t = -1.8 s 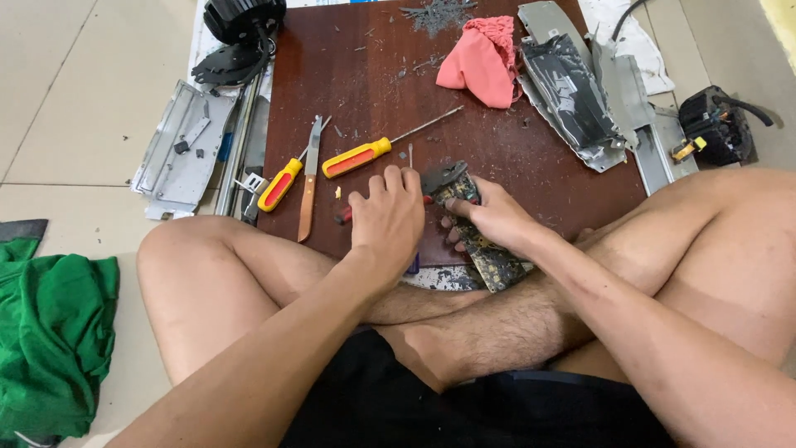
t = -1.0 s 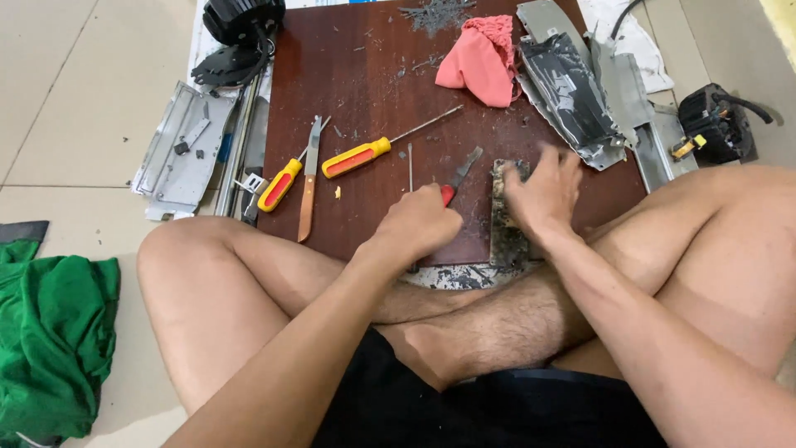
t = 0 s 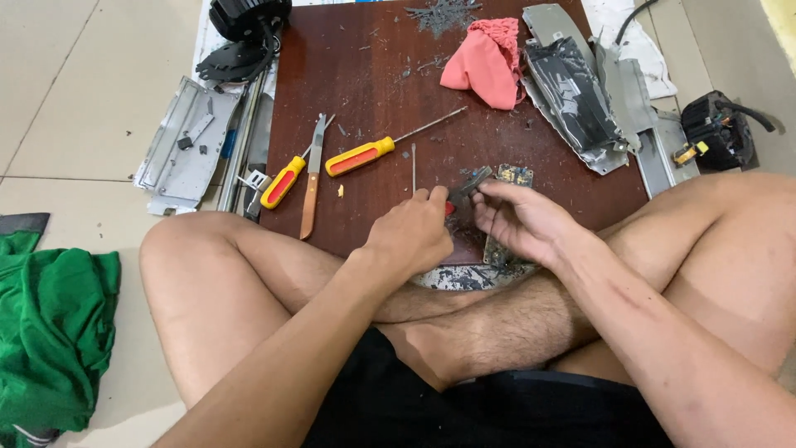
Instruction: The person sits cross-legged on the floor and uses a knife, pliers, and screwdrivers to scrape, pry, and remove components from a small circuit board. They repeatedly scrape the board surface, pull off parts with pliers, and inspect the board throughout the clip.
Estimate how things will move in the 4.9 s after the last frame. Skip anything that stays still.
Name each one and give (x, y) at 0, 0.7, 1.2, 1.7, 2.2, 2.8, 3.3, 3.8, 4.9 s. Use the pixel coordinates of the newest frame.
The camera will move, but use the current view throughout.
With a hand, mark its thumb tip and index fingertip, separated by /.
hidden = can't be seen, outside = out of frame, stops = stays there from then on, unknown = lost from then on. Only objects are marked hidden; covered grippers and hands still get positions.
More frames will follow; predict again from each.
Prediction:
red and black pliers: (451, 205) (366, 186) (361, 200) stops
wooden-handled knife: (313, 175) (313, 175) (313, 175) (313, 175) (316, 178) (400, 213) (465, 206) (479, 218) (476, 223)
tiny dark electronic component: (481, 180) hidden hidden hidden hidden hidden (481, 203) stops
left hand: (428, 233)/(435, 204) (358, 201)/(351, 186) (433, 254)/(424, 235) (377, 213)/(366, 208) (315, 183)/(301, 182) (395, 203)/(405, 198) (459, 204)/(468, 217) (471, 216)/(472, 203) (466, 215)/(470, 203)
right hand: (487, 187)/(486, 184) (481, 189)/(481, 187) (475, 179)/(469, 170) (477, 198)/(468, 198) (471, 220)/(470, 216) (437, 257)/(432, 243) (484, 212)/(488, 203) (486, 211)/(504, 190) (482, 212)/(508, 193)

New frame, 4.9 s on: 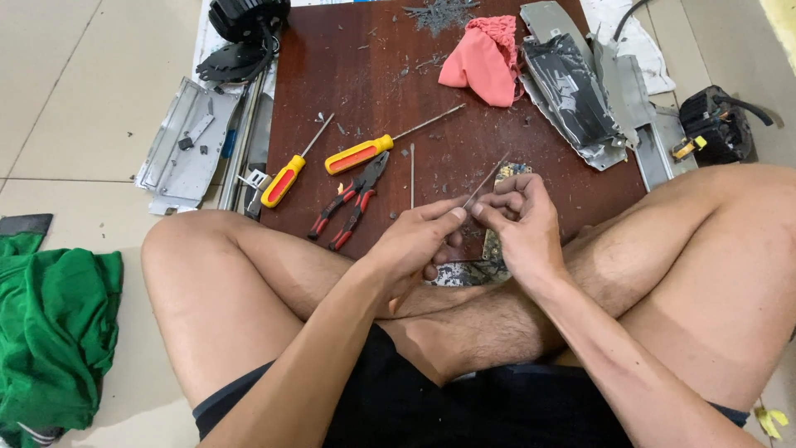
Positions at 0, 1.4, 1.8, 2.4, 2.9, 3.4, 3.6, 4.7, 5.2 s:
left hand: (458, 212)/(464, 200) (461, 210)/(463, 198) (463, 213)/(467, 200) (470, 224)/(476, 198) (466, 218)/(463, 198) (465, 225)/(468, 204) (467, 226)/(467, 203) stops

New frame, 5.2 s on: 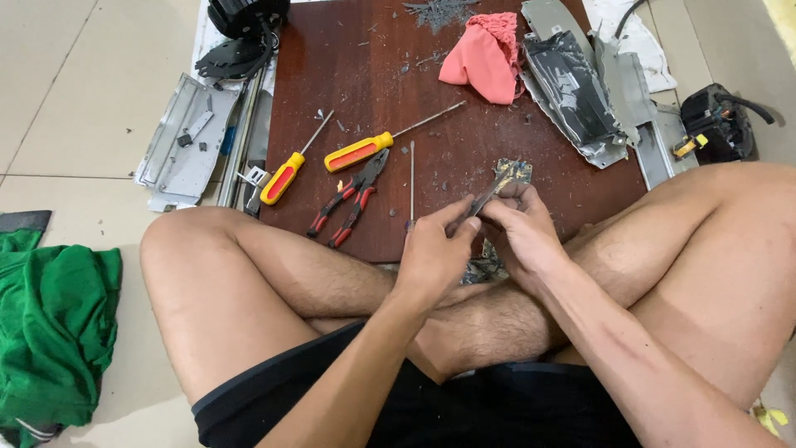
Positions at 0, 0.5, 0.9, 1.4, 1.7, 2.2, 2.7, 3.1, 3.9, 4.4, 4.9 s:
wooden-handled knife: (464, 219) (481, 213) (481, 212) (473, 231) (474, 215) (456, 239) (440, 204) (435, 203) (436, 213) (426, 217) (406, 221)
tiny dark electronic component: (479, 208) (483, 206) (484, 202) (477, 201) (480, 200) (478, 199) (470, 208) (471, 202) (463, 208) (457, 212) (453, 223)
left hand: (475, 223)/(473, 200) (486, 221)/(476, 201) (474, 211)/(472, 200) (470, 208)/(470, 197) (477, 214)/(473, 199) (451, 206)/(462, 205) (470, 209)/(469, 203) (466, 208)/(460, 203) (457, 213)/(457, 212) (457, 217)/(452, 215) (452, 232)/(444, 231)
right hand: (476, 209)/(500, 189) (483, 209)/(504, 186) (486, 205)/(506, 186) (482, 201)/(504, 187) (484, 198)/(503, 192) (485, 200)/(498, 190) (473, 210)/(471, 194) (475, 201)/(464, 206) (481, 205)/(480, 217) (461, 208)/(458, 214) (450, 220)/(444, 238)

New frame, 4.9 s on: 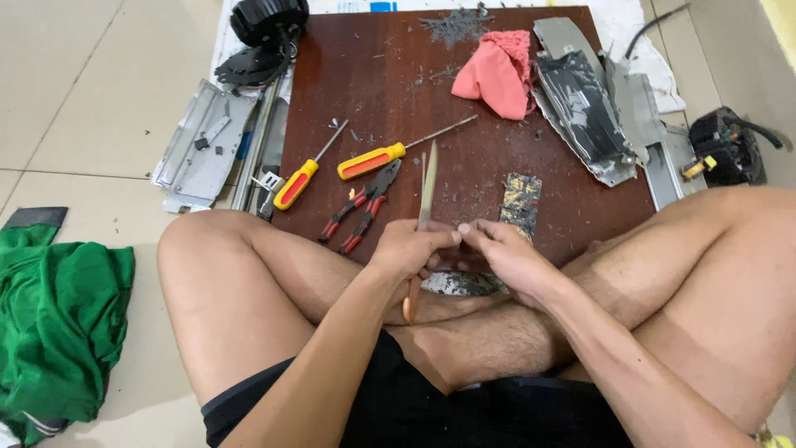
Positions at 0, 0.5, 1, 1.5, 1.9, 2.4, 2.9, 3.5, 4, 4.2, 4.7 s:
small circuit board: (517, 219) (513, 227) (515, 230) (516, 217) (520, 218) (527, 218) (531, 219) (532, 221) (521, 213) (531, 220) (535, 223)
wooden-handled knife: (423, 228) (290, 204) (238, 177) (402, 212) (410, 211) (399, 189) stops
blue-handled screwdriver: (423, 180) (423, 180) (423, 180) (423, 180) (423, 180) (423, 180) (446, 240) (459, 246) (473, 253) (477, 262) hidden
left hand: (456, 240)/(448, 239) (322, 181)/(307, 181) (226, 141)/(237, 152) (405, 225)/(405, 214) (406, 233)/(400, 226) (414, 234)/(402, 219) (441, 255)/(445, 252) (463, 209)/(449, 208) (471, 289)/(460, 255) (471, 278)/(462, 256) (434, 229)/(432, 230)
right hand: (455, 228)/(448, 246) (537, 195)/(535, 204) (511, 202)/(551, 194) (481, 220)/(483, 190) (487, 218)/(487, 198) (489, 225)/(494, 197) (493, 229)/(498, 200) (487, 237)/(492, 205) (492, 226)/(489, 197) (492, 227)/(490, 199) (488, 236)/(494, 205)

